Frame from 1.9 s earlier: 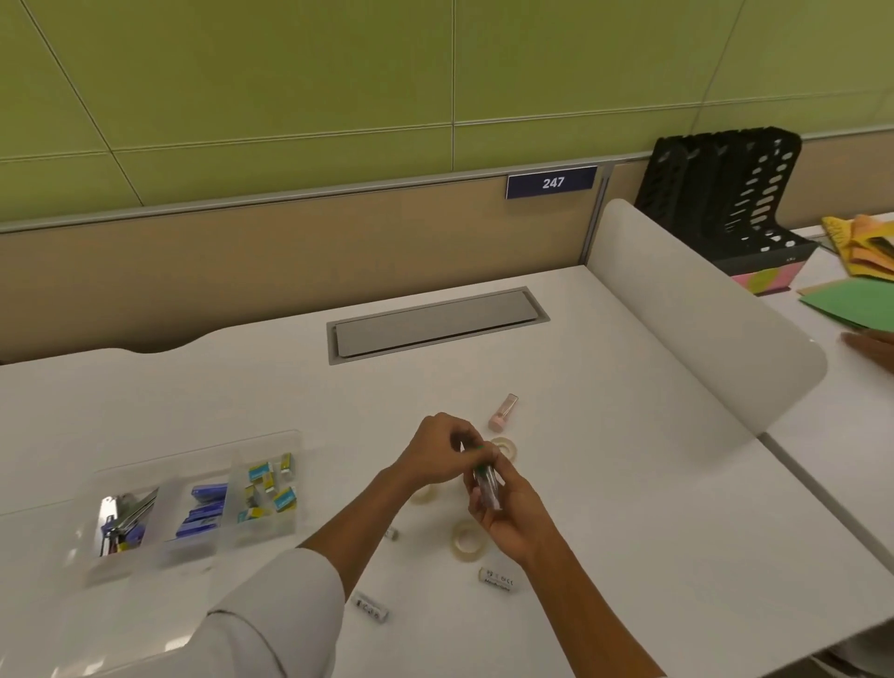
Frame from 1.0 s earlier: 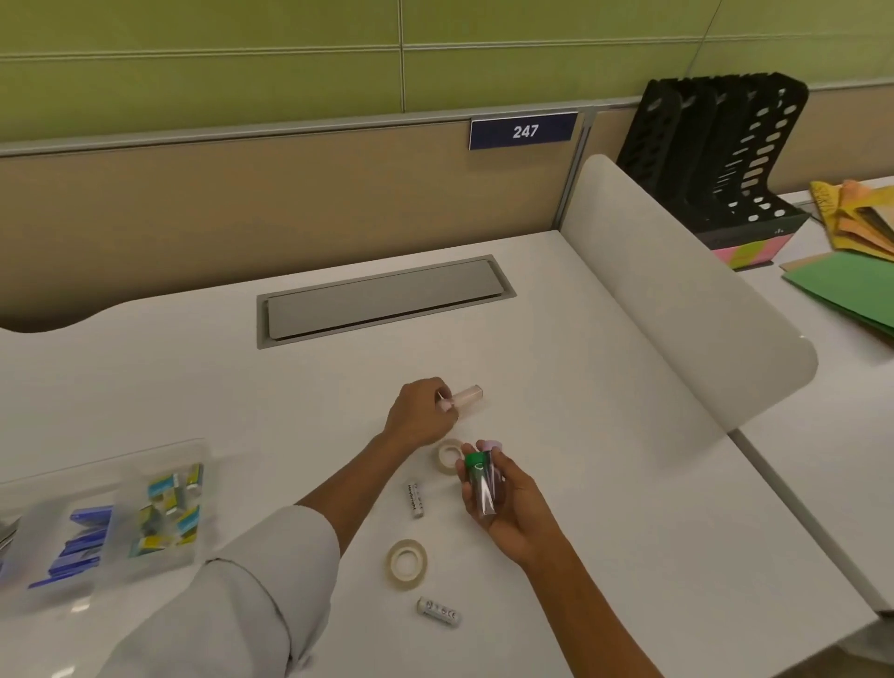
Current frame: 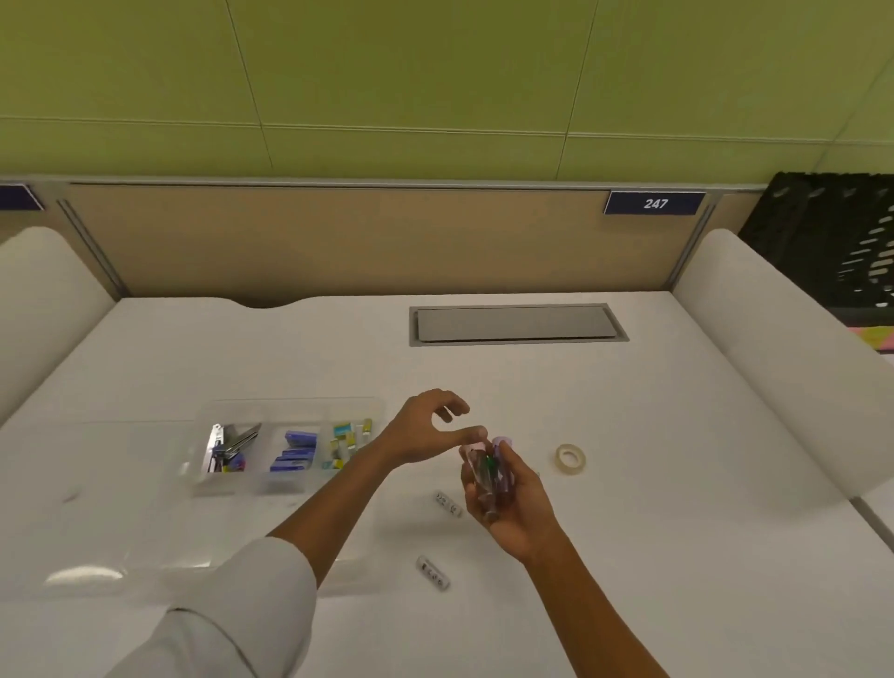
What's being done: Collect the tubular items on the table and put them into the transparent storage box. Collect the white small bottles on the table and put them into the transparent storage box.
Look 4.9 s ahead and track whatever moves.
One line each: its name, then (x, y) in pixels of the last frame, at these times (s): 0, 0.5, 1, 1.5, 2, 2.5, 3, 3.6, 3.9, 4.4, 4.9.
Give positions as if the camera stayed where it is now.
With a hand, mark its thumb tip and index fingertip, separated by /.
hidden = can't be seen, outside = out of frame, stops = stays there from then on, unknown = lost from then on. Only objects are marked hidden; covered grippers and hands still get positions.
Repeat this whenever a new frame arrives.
clear tube with green cap: (490, 477) (399, 489) (300, 502) (209, 515) stops
purple tube: (504, 467) (289, 468) (188, 492) (186, 561) stops
pink tube: (476, 468) (278, 492) (226, 508) (183, 521) stops
small white bottle: (433, 573) (433, 573) (433, 573) (433, 573) hidden hidden hidden (520, 517) (533, 512) (548, 522) (602, 544)
small white bottle: (448, 503) (448, 503) (448, 503) (448, 503) (448, 503) (448, 503) (448, 503) (455, 507) (459, 509) (546, 510) (596, 544)
left hand: (485, 430)/(470, 414) (198, 434)/(204, 430) (119, 487)/(146, 464) (115, 475)/(147, 461) (270, 446)/(289, 447) (460, 537)/(440, 506) (459, 575)/(445, 520) (481, 493)/(474, 468) (461, 514)/(450, 494) (552, 536)/(557, 495) (541, 497)/(539, 465)
right hand: (496, 441)/(472, 444) (250, 482)/(252, 473) (161, 513)/(185, 480) (225, 466)/(228, 456) (340, 465)/(333, 461) (489, 482)/(470, 487) (524, 499)/(499, 508) (545, 482)/(509, 490) (563, 481)/(522, 483) (580, 493)/(533, 493) (629, 517)/(591, 512)

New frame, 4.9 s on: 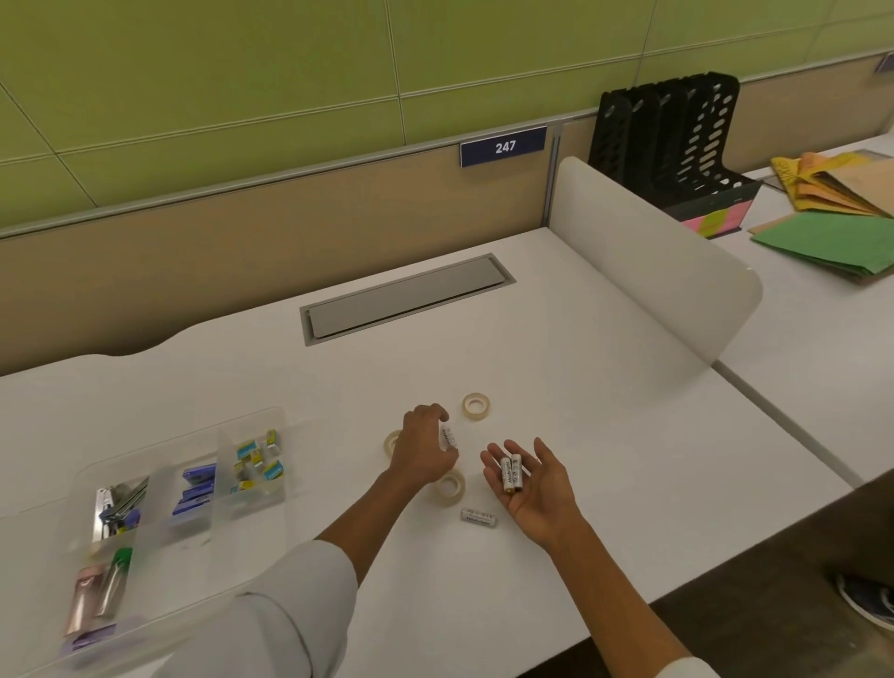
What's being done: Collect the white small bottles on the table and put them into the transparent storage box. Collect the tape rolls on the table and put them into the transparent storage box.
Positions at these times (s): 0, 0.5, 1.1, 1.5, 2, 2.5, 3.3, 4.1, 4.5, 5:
small white bottle: (517, 472) (524, 466) (514, 471) (520, 473) (480, 488) (447, 471) (179, 535) hidden hidden hidden
small white bottle: (507, 474) (516, 468) (505, 477) (511, 479) (475, 494) (441, 487) hidden hidden hidden hidden
small white bottle: (447, 435) (482, 431) (506, 459) (512, 461) (481, 469) (444, 478) hidden hidden hidden hidden
small white bottle: (478, 517) (478, 517) (478, 517) (478, 510) (465, 479) (440, 467) hidden hidden hidden hidden
left hand: (453, 449)/(446, 420) (491, 450)/(486, 414) (480, 526)/(480, 493) (473, 514)/(483, 503) (457, 484)/(476, 472) (383, 480)/(381, 456) (164, 619)/(105, 549) (154, 617)/(108, 566) (197, 579)/(140, 528) (370, 515)/(338, 465)
right hand: (528, 441)/(498, 447) (542, 431)/(505, 442) (526, 439)/(498, 449) (531, 440)/(501, 450) (470, 452)/(449, 464) (434, 455)/(421, 461) (160, 554)/(164, 537) (151, 576)/(155, 551) (189, 548)/(185, 526) (369, 458)/(373, 452)

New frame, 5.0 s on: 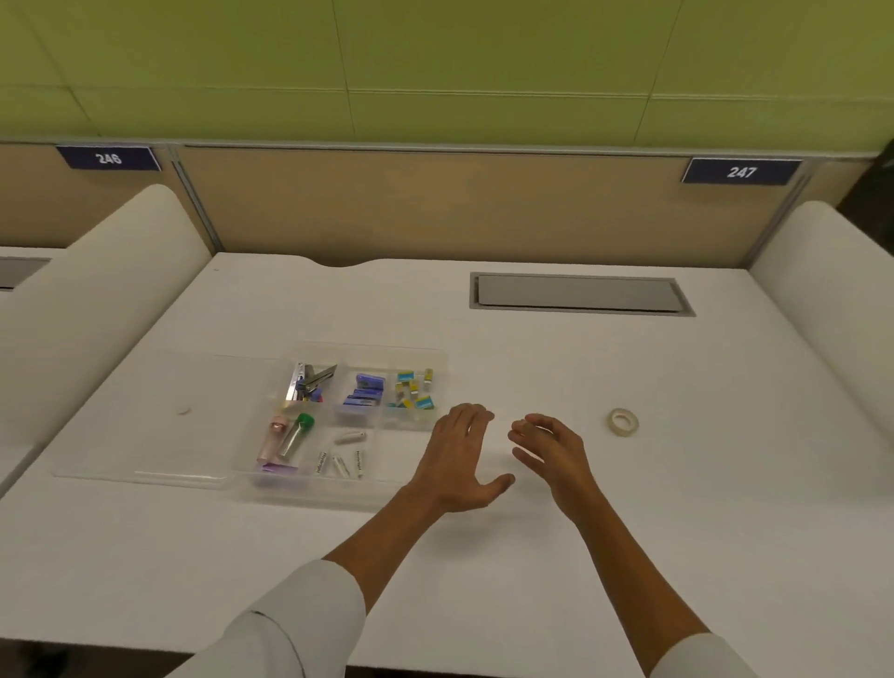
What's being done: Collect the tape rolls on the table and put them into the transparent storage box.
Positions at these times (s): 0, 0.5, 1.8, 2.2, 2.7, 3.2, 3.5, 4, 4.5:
beige tape roll: (578, 483) (581, 482) (623, 459) (623, 458) (622, 450) (639, 456) (678, 461) (666, 463) (601, 455)
beige tape roll: (539, 427) (539, 427) (549, 423) (547, 433) (546, 447) (643, 436) (677, 451) (663, 453) (595, 443)
beige tape roll: (622, 421) (622, 421) (622, 421) (622, 421) (622, 421) (622, 421) (628, 424) (659, 421) (587, 430)
left hand: (515, 475)/(496, 420) (595, 501)/(580, 459) (560, 441)/(550, 398) (615, 431)/(615, 400) (566, 470)/(539, 434) (662, 436)/(647, 402) (635, 441)/(638, 404) (680, 436)/(671, 397) (592, 447)/(572, 389)
right hand: (527, 426)/(527, 423) (659, 451)/(625, 460) (641, 424)/(603, 432) (637, 422)/(605, 430) (629, 418)/(605, 426) (649, 419)/(620, 418) (689, 428)/(665, 428) (685, 421)/(644, 419) (598, 416)/(578, 416)

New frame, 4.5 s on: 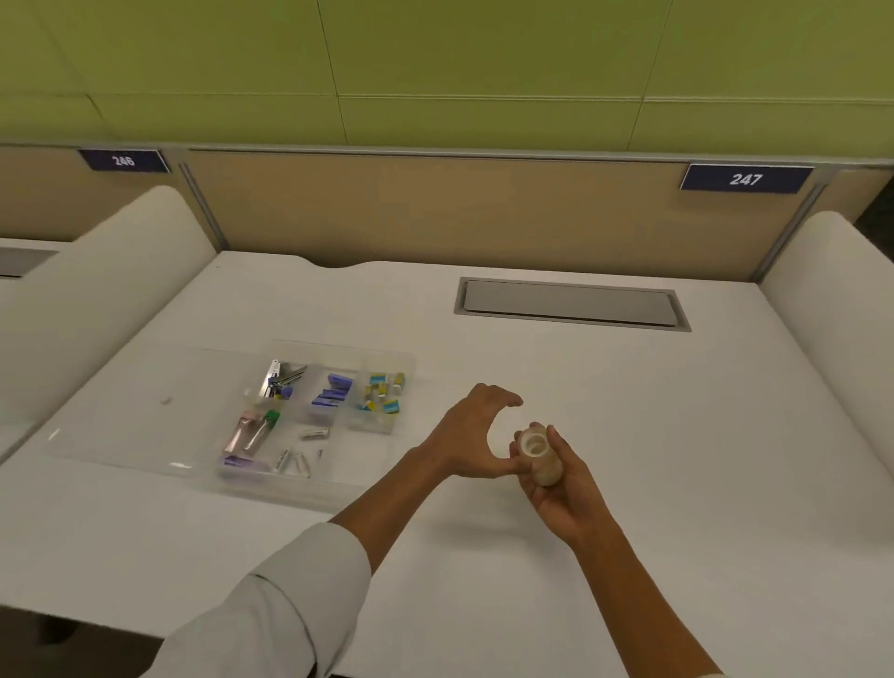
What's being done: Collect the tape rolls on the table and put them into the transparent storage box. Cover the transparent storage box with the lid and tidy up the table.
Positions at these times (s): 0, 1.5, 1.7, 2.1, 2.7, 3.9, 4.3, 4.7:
transparent box lid with orange dot: (166, 401) (166, 401) (166, 401) (166, 401) (166, 401) (191, 322) (302, 351) (334, 385)
left hand: (532, 463)/(521, 401) (255, 464)/(241, 424) (199, 446)/(177, 424) (122, 459)/(85, 456) (81, 443)/(41, 438) (77, 366)/(96, 383) (180, 374)/(193, 376) (211, 384)/(221, 386)
right hand: (545, 431)/(528, 429) (302, 410)/(310, 403) (240, 415)/(247, 408) (111, 481)/(121, 462) (126, 478)/(147, 459) (116, 409)/(134, 371) (215, 417)/(259, 394) (367, 430)/(392, 427)

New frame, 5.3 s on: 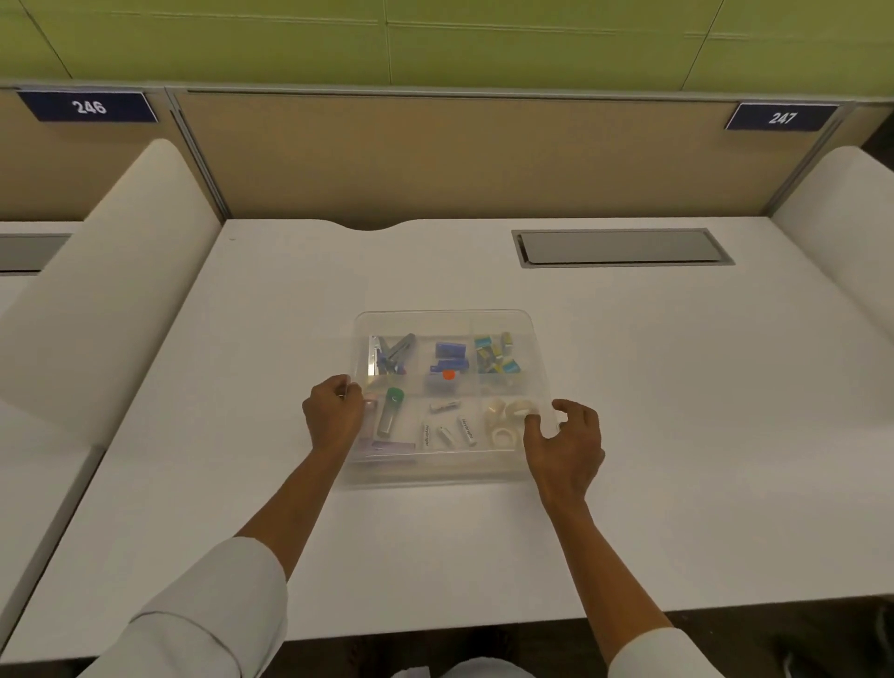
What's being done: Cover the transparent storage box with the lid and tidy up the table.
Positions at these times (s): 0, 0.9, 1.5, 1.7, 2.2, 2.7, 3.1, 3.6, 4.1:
left hand: (351, 388)/(357, 385) (414, 364)/(374, 331) (432, 360)/(395, 321) (451, 346)/(425, 308) (453, 342)/(428, 309) (459, 394)/(415, 335) (453, 451)/(400, 369) (453, 452)/(399, 373) (452, 419)/(404, 367)
right hand: (532, 415)/(553, 406) (491, 349)/(520, 324) (470, 347)/(507, 316) (452, 336)/(482, 305) (454, 332)/(482, 306) (469, 408)/(505, 352) (473, 428)/(516, 370) (471, 428)/(519, 370) (480, 417)/(519, 371)

